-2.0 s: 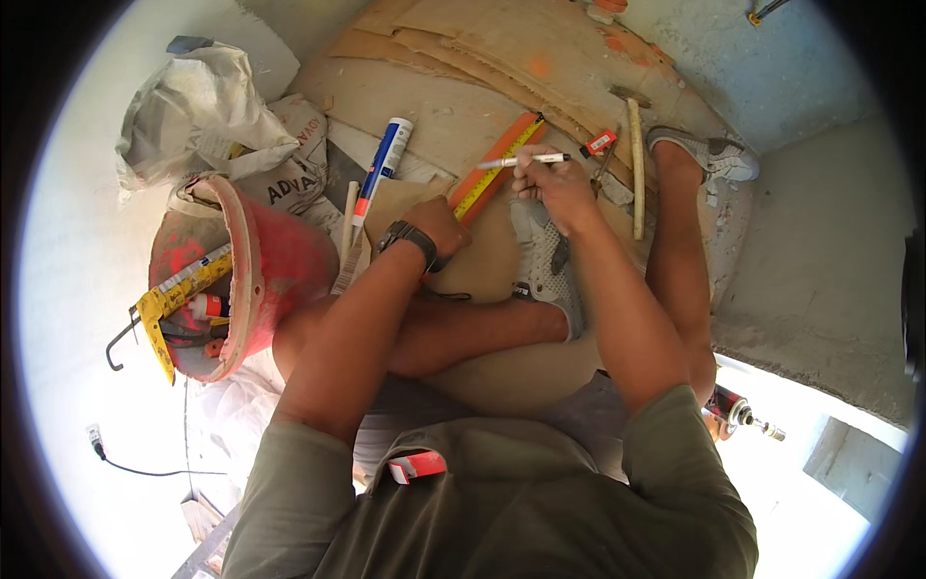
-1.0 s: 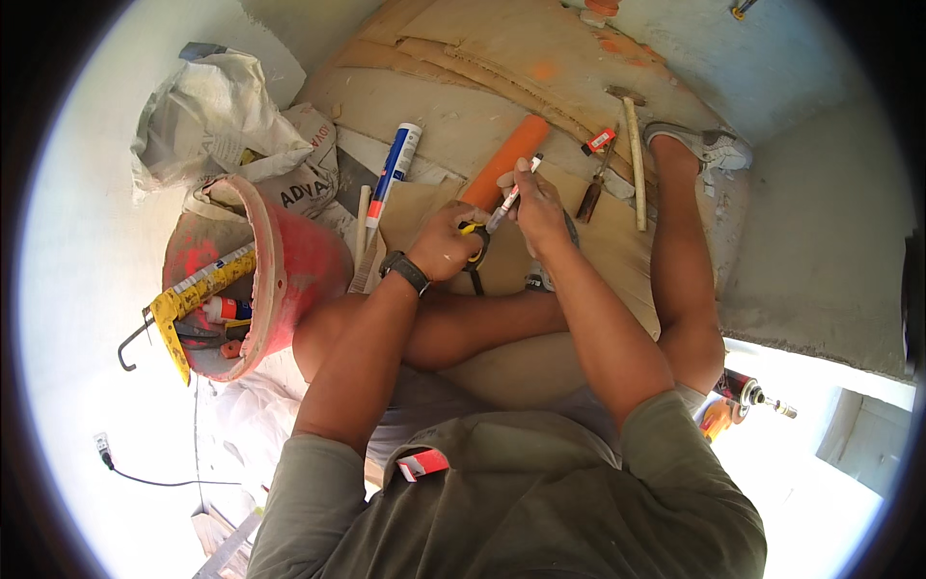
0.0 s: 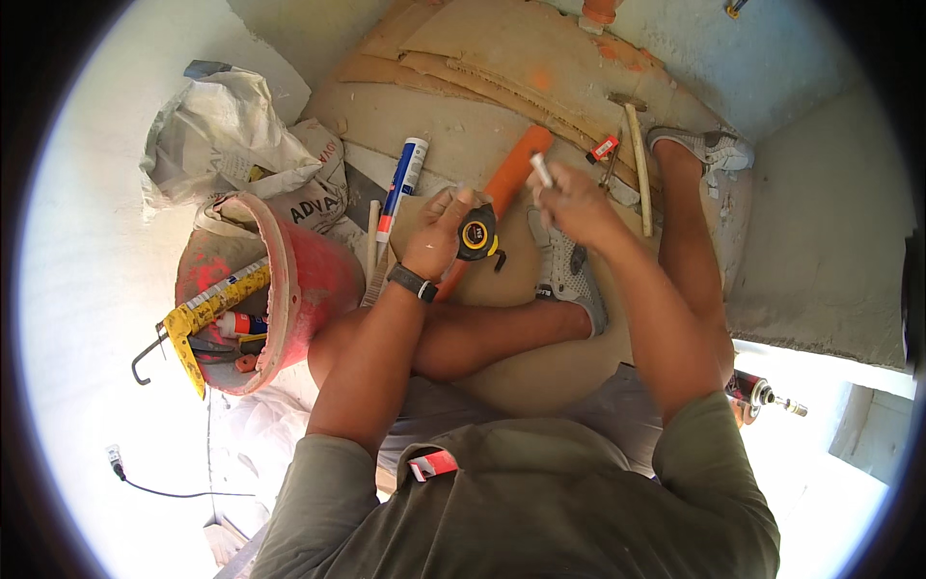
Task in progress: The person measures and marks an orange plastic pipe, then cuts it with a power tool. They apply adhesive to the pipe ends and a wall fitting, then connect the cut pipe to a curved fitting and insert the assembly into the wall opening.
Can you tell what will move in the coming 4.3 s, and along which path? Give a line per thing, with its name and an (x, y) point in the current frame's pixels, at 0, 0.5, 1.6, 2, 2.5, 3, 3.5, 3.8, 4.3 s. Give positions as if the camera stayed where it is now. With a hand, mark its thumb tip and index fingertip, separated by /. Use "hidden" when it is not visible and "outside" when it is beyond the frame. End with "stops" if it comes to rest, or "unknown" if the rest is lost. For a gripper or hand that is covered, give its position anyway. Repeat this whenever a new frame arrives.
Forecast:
orange plastic pipe: (501, 188) (501, 188) (501, 188) (501, 188) (501, 188) (476, 228) (456, 229) (459, 232) (468, 233)
yellow and black tape measure: (476, 234) (481, 246) (432, 290) (433, 275) (441, 266) (438, 268) (488, 265) (484, 272) (486, 272)
white marker pen: (543, 172) (502, 242) (575, 139) (601, 123) (586, 135) (501, 158) (499, 165) (495, 167) (491, 171)
left hand: (473, 194)/(483, 199) (498, 253)/(491, 240) (456, 258)/(451, 261) (449, 249)/(439, 245) (452, 243)/(448, 242) (472, 237)/(443, 246) (470, 247)/(449, 266) (472, 249)/(450, 265) (461, 260)/(463, 260)
right hand: (535, 188)/(529, 183) (546, 242)/(541, 237) (553, 124)/(556, 134) (582, 112)/(576, 128) (574, 119)/(559, 128) (475, 165)/(482, 179) (481, 178)/(485, 187) (478, 179)/(484, 190) (476, 187)/(485, 193)

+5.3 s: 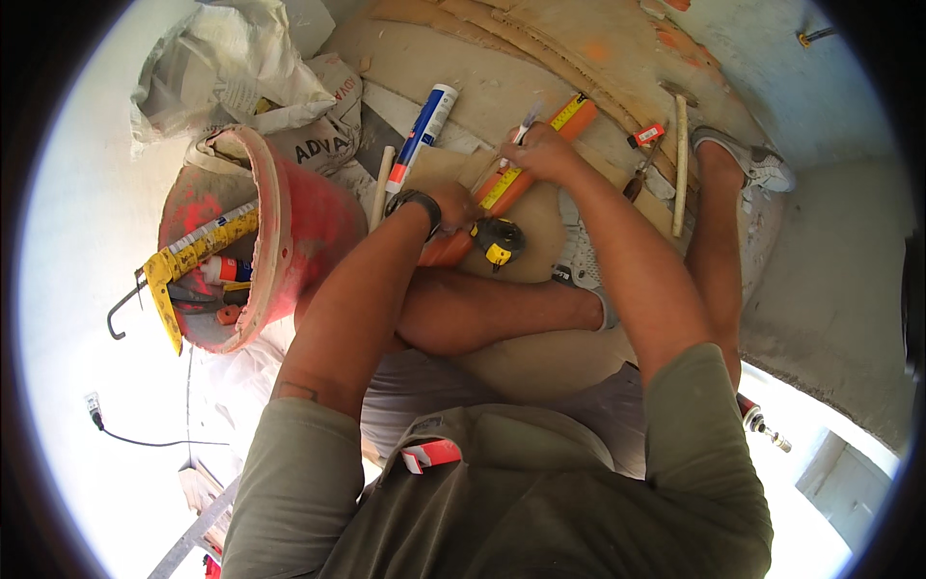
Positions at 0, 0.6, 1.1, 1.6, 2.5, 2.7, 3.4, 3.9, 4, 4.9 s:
orange plastic pipe: (493, 198) (480, 215) stops
yellow and black tape measure: (498, 240) (520, 209) (541, 218) (555, 224) (526, 256) (451, 225) hidden hidden hidden hidden
white marker pen: (519, 138) (661, 207) (585, 238) (593, 228) (619, 269) (614, 274) (620, 245) (540, 294) (555, 288) (673, 248)
left hand: (484, 219)/(463, 228) (500, 175)/(486, 179) (529, 182)/(519, 194) (537, 194)/(528, 177) (492, 213)/(532, 192) (426, 191)/(453, 170) (237, 185)/(231, 173) (558, 318)/(547, 296) (574, 314)/(560, 293) (541, 255)/(566, 244)
right hand: (501, 149)/(508, 155) (633, 178)/(626, 163) (535, 228)/(555, 191) (565, 223)/(600, 190) (565, 282)/(622, 195) (575, 284)/(612, 197) (590, 246)/(577, 244) (554, 301)/(565, 281) (569, 291)/(581, 274) (722, 252)/(676, 229)

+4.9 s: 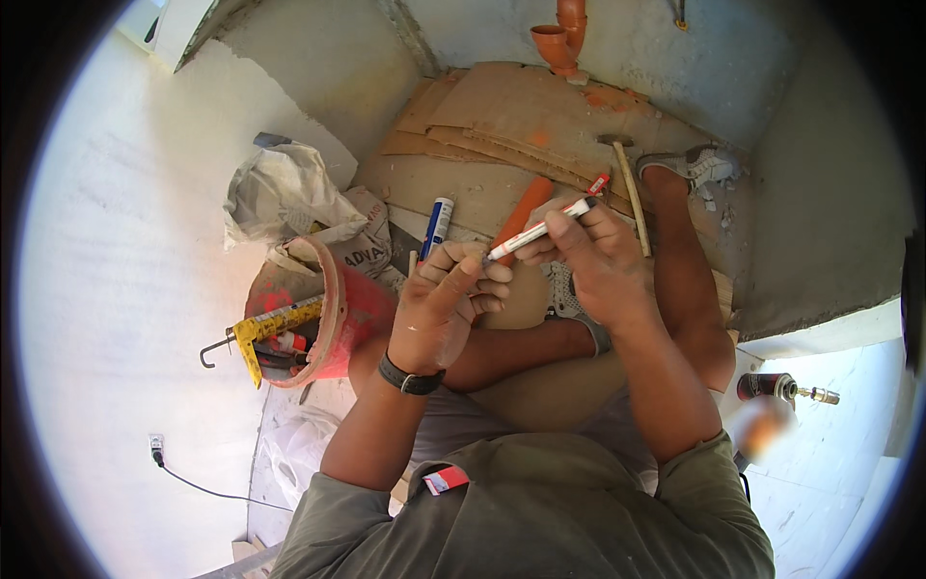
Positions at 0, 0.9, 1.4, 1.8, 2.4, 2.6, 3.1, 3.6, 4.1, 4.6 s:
white marker pen: (538, 230) (286, 282) (296, 293) hidden hidden hidden hidden hidden hidden hidden
small red box: (599, 184) (599, 184) (599, 184) (599, 184) (555, 183) (536, 183) hidden hidden hidden hidden
left hand: (464, 259)/(481, 253) (286, 286)/(276, 289) (290, 295)/(281, 298) (313, 269)/(296, 257) (348, 278)/(322, 265) (351, 279)/(328, 267) (357, 273)/(333, 260) (357, 268)/(336, 255) (350, 267)/(328, 253) (340, 261)/(325, 249)
right hand: (554, 214)/(537, 220) (668, 276)/(656, 263) (673, 241)/(670, 235) (633, 213)/(640, 212) (592, 183)/(587, 176) (547, 178)/(542, 176) (431, 515)/(425, 501) (444, 546)/(433, 534) (456, 538)/(443, 523) (720, 429)/(729, 430)

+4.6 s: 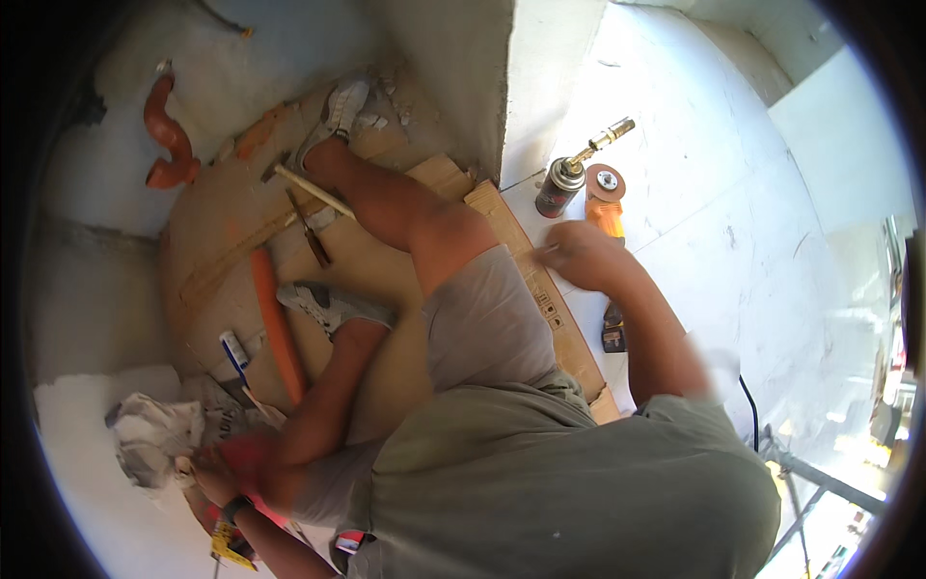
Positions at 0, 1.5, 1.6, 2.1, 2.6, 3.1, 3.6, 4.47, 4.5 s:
orange plastic pipe: (284, 353) (284, 353) (284, 353) (284, 353) (284, 353) (284, 353) (305, 339) (275, 311) (275, 311)
yellow cordless angle grinder: (608, 229) (232, 290) (246, 308) (314, 304) (339, 277) (326, 309) (348, 290) (339, 329) (339, 329)
left hand: (211, 445)/(199, 447) (172, 355)/(180, 326) (192, 347)/(199, 326) (245, 329)/(257, 312) (241, 317)/(263, 291) (235, 342)/(259, 308) (318, 359)/(302, 358) (274, 346)/(278, 342) (275, 347)/(279, 342)
right hand: (537, 269)/(553, 258) (231, 408)/(222, 358) (245, 392)/(236, 354) (298, 358)/(288, 328) (300, 348)/(293, 322) (294, 362)/(282, 327) (336, 312)/(320, 290) (336, 338)/(320, 318) (337, 338)/(321, 318)

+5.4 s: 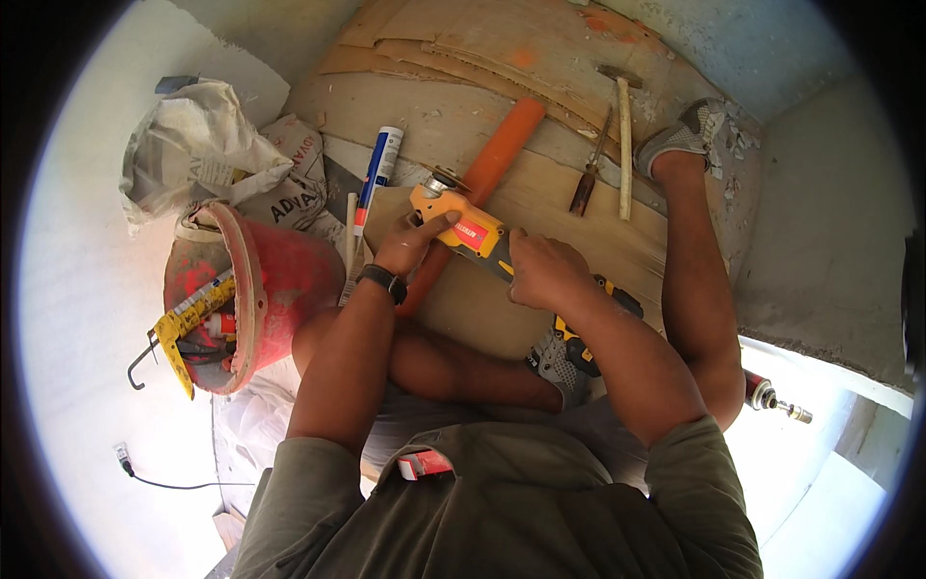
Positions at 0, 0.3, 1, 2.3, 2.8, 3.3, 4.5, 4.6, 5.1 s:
yellow cordless angle grinder: (499, 250) (499, 250) (499, 250) (490, 244) (485, 241) (482, 239) (500, 254) (499, 254) (506, 258)
right hand: (522, 285)/(526, 253) (526, 282)/(525, 252) (526, 285)/(525, 250) (514, 284)/(515, 244) (508, 281)/(510, 243) (508, 284)/(512, 249) (527, 294)/(528, 250) (527, 293)/(528, 251) (530, 300)/(535, 256)

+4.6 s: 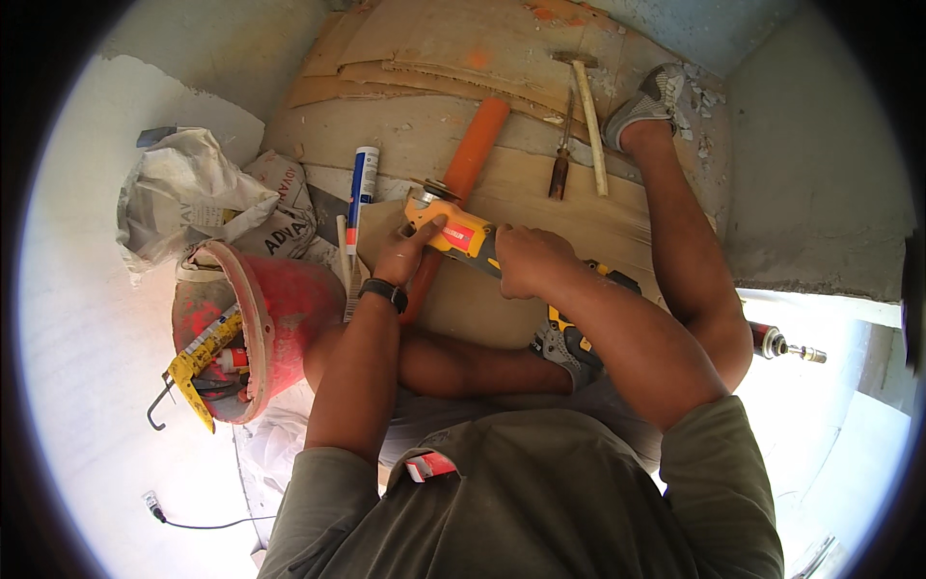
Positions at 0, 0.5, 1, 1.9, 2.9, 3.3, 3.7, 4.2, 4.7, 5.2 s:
left hand: (438, 218)/(435, 221) (445, 220)/(439, 225) (434, 245)/(425, 236) (402, 228)/(402, 222) (429, 216)/(427, 211) (428, 217)/(426, 210) (428, 216)/(425, 210) (429, 214)/(428, 215) (433, 215)/(431, 215) (429, 275)/(412, 252)

